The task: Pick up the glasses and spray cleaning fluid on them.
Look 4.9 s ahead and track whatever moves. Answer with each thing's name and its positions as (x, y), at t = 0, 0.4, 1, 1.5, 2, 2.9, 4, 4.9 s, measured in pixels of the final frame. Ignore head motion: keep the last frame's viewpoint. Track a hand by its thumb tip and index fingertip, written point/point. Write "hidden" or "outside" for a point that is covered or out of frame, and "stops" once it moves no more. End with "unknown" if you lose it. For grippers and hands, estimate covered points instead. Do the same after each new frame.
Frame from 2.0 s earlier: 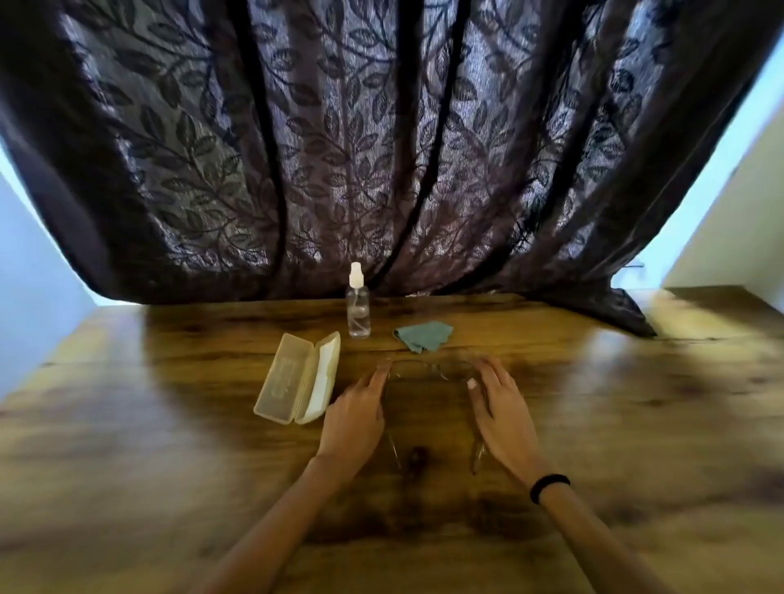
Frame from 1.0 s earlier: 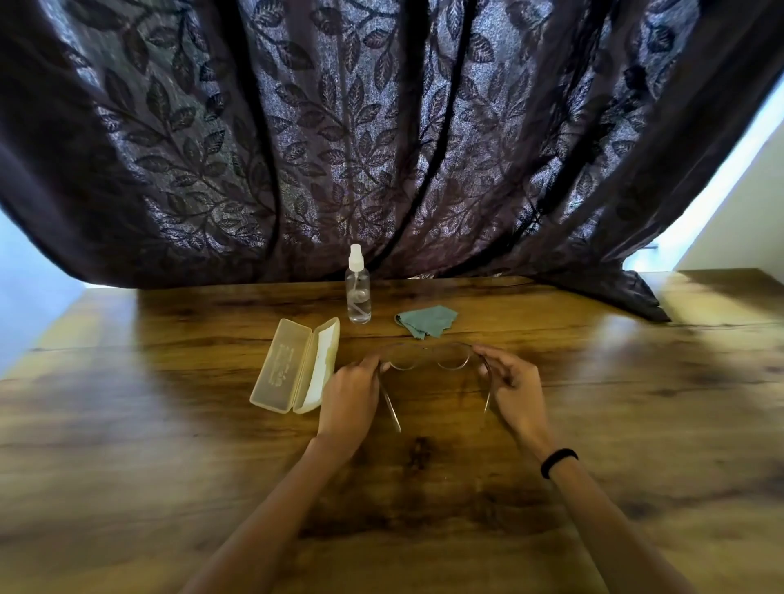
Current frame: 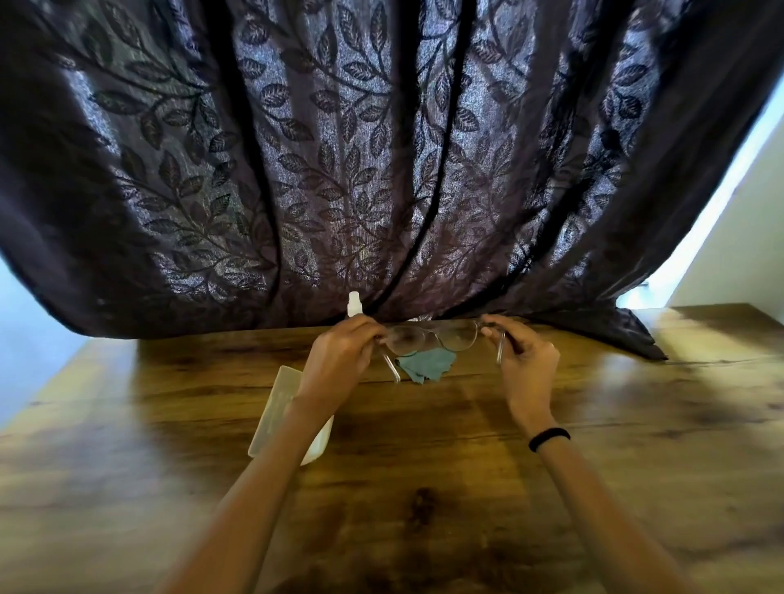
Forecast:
clear-framed eyeglasses: (431, 334) (409, 324) (340, 312) (348, 307) (409, 300) (418, 297) (424, 300) (417, 305)
clear spray bottle with white nozzle: (355, 314) (355, 314) (355, 314) (372, 334) (462, 378) (451, 346) (489, 336) (515, 377)
left hand: (369, 339)/(383, 333) (343, 334)/(354, 328) (270, 330)/(283, 321) (284, 321)/(293, 314) (345, 313)/(356, 310) (359, 306)/(368, 307) (363, 304)/(368, 308) (357, 314)/(363, 313)
right hand: (489, 330)/(488, 311) (473, 323)/(477, 305) (349, 327)/(364, 303) (364, 334)/(376, 322) (435, 363)/(444, 350) (416, 342)/(424, 277) (456, 333)/(470, 278) (490, 368)/(512, 359)

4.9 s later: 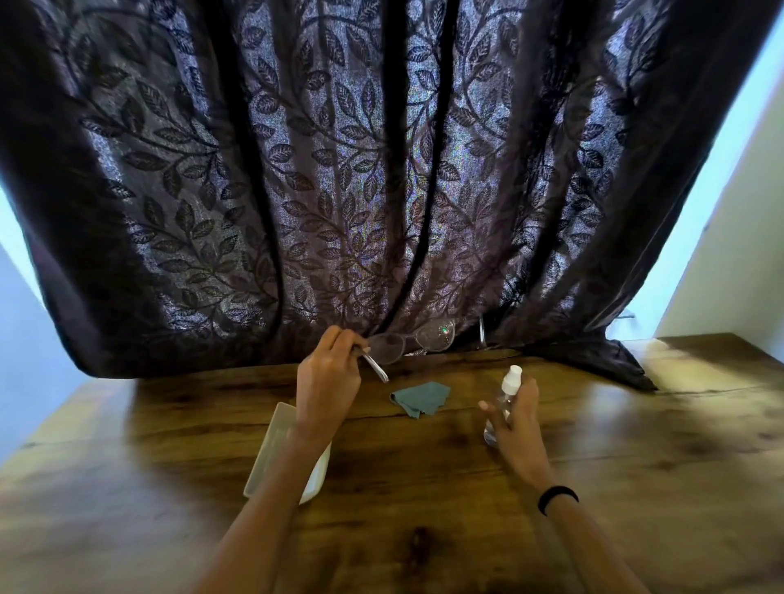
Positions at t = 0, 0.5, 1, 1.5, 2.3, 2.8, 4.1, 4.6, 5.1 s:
clear-framed eyeglasses: (410, 340) (423, 350) (425, 354) (408, 360) (420, 363) (412, 354) (409, 346) (396, 344) (391, 342)
clear spray bottle with white nozzle: (502, 409) (501, 421) (501, 421) (501, 421) (501, 421) (499, 415) (468, 398) (503, 394) (515, 413)
left hand: (353, 350)/(359, 349) (362, 352)/(368, 350) (368, 375)/(368, 349) (388, 333)/(392, 322) (379, 344)/(383, 333) (363, 345)/(365, 331) (363, 344)/(362, 331) (349, 343)/(348, 330) (343, 343)/(341, 327)
right hand: (483, 401)/(504, 392) (491, 342)/(489, 325) (474, 342)/(469, 331) (454, 351)/(449, 345) (484, 366)/(499, 336) (484, 399)/(517, 353) (435, 376)/(441, 330) (479, 386)/(503, 345) (507, 369)/(525, 352)

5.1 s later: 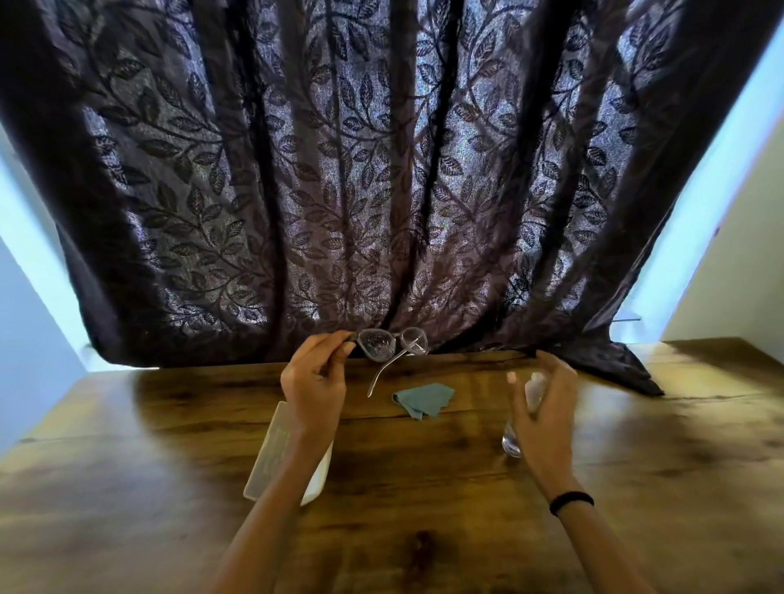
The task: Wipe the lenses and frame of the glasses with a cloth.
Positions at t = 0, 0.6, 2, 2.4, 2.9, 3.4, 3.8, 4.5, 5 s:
clear-framed eyeglasses: (396, 343) (382, 343) (376, 339) (379, 333) (402, 328) (404, 330) (398, 311) (410, 315) (409, 321)
small teal cleaning cloth: (423, 399) (413, 399) (393, 339) (392, 343) (395, 320) (397, 322) (379, 329) (393, 331) (409, 325)
left hand: (346, 344)/(345, 328) (333, 346)/(332, 332) (347, 341)/(344, 325) (344, 336)/(341, 320) (367, 340)/(376, 340) (372, 340)/(390, 347) (369, 351)/(381, 339) (371, 347)/(380, 345) (366, 354)/(380, 345)
right hand: (513, 373)/(532, 356) (423, 394)/(424, 393) (382, 330)/(379, 316) (364, 358)/(378, 315) (409, 346)/(404, 313) (414, 346)/(411, 314) (386, 361)/(375, 331) (391, 350)/(384, 331) (410, 327)/(407, 312)

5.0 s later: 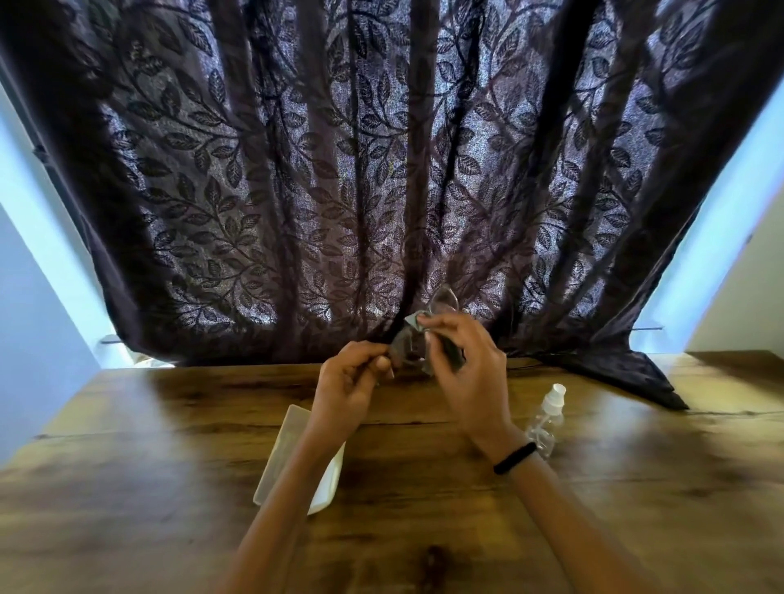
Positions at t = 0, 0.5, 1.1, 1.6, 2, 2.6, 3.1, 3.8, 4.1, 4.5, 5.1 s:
clear-framed eyeglasses: (426, 327) (430, 321) (440, 333) (442, 331) (440, 333) (438, 334) (434, 336) (427, 336) (429, 331) (424, 332) (402, 356)
small teal cleaning cloth: (430, 333) (421, 340) (476, 311) (481, 309) (476, 308) (462, 310) (455, 324) (456, 448) (461, 454) stops
left hand: (382, 360)/(397, 352) (386, 353)/(400, 342) (393, 358)/(412, 361) (394, 362)/(413, 360) (393, 367)/(410, 364) (397, 364)/(409, 365) (388, 367)/(410, 358) (374, 367)/(393, 365) (373, 365)/(392, 366) (365, 367)/(383, 366) (372, 357)/(371, 327)
right hand: (428, 334)/(425, 318) (412, 355)/(411, 334) (479, 294)/(495, 280) (480, 296)/(490, 274) (468, 300)/(481, 272) (458, 303)/(470, 278) (448, 316)/(460, 293) (451, 430)/(455, 410) (446, 372)/(451, 352) (458, 355)/(451, 346) (448, 344)/(441, 341)

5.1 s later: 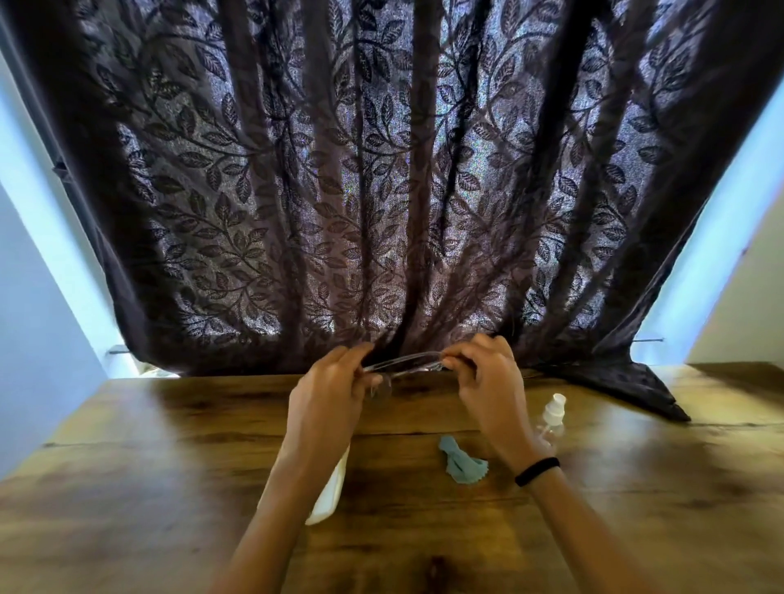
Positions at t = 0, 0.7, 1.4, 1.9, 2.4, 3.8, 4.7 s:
clear-framed eyeglasses: (404, 366) (389, 365) (382, 358) (381, 358) (408, 358) (408, 347) (403, 354)
small teal cleaning cloth: (462, 463) (462, 463) (462, 463) (455, 454) (385, 371) (389, 358) (445, 334)
left hand: (375, 367)/(374, 338) (356, 378)/(358, 367) (334, 376)/(339, 357) (333, 376)/(343, 363) (364, 380)/(374, 361) (356, 380)/(371, 357) (353, 381)/(359, 355)
right hand: (449, 354)/(443, 352) (427, 360)/(420, 350) (469, 342)/(463, 336) (453, 441)/(443, 438) (389, 368)/(385, 361) (403, 365)/(396, 343) (456, 319)/(458, 309)

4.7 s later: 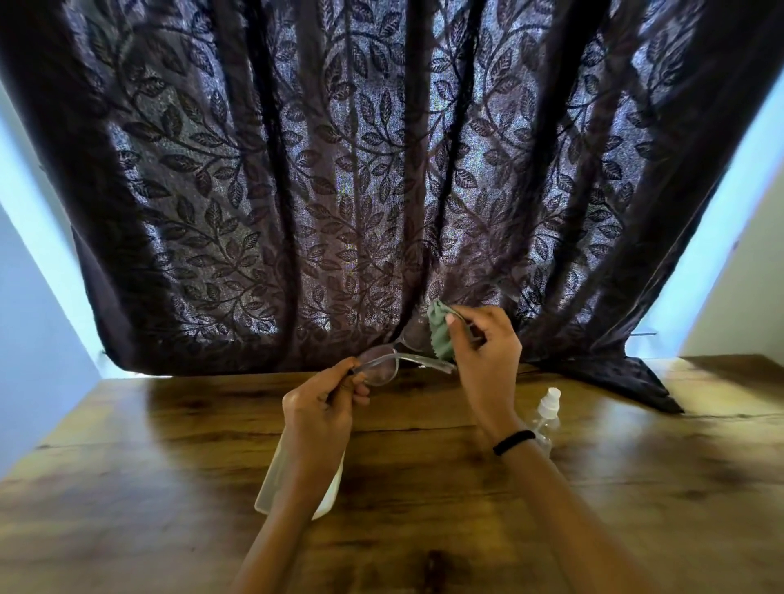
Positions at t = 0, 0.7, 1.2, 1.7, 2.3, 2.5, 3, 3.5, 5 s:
clear-framed eyeglasses: (399, 350) (400, 347) (395, 347) (394, 348) (394, 351) (401, 346) (389, 342) (422, 340) (411, 363)
small teal cleaning cloth: (441, 329) (430, 321) (429, 324) (431, 331) (423, 338) (429, 342) (417, 377) (389, 369) (463, 326)
left hand: (350, 377)/(356, 351) (350, 374)/(363, 355) (344, 373)/(353, 348) (338, 374)/(354, 353) (339, 373)/(353, 351) (349, 372)/(360, 352) (357, 366)/(362, 351) (372, 386)/(387, 349) (396, 390)/(404, 381)
right hand: (452, 315)/(453, 304) (439, 330)/(429, 309) (447, 340)/(429, 311) (450, 345)/(428, 322) (434, 353)/(415, 332) (432, 349)/(419, 331) (430, 362)/(420, 350) (389, 375)/(391, 337) (480, 310)/(485, 313)

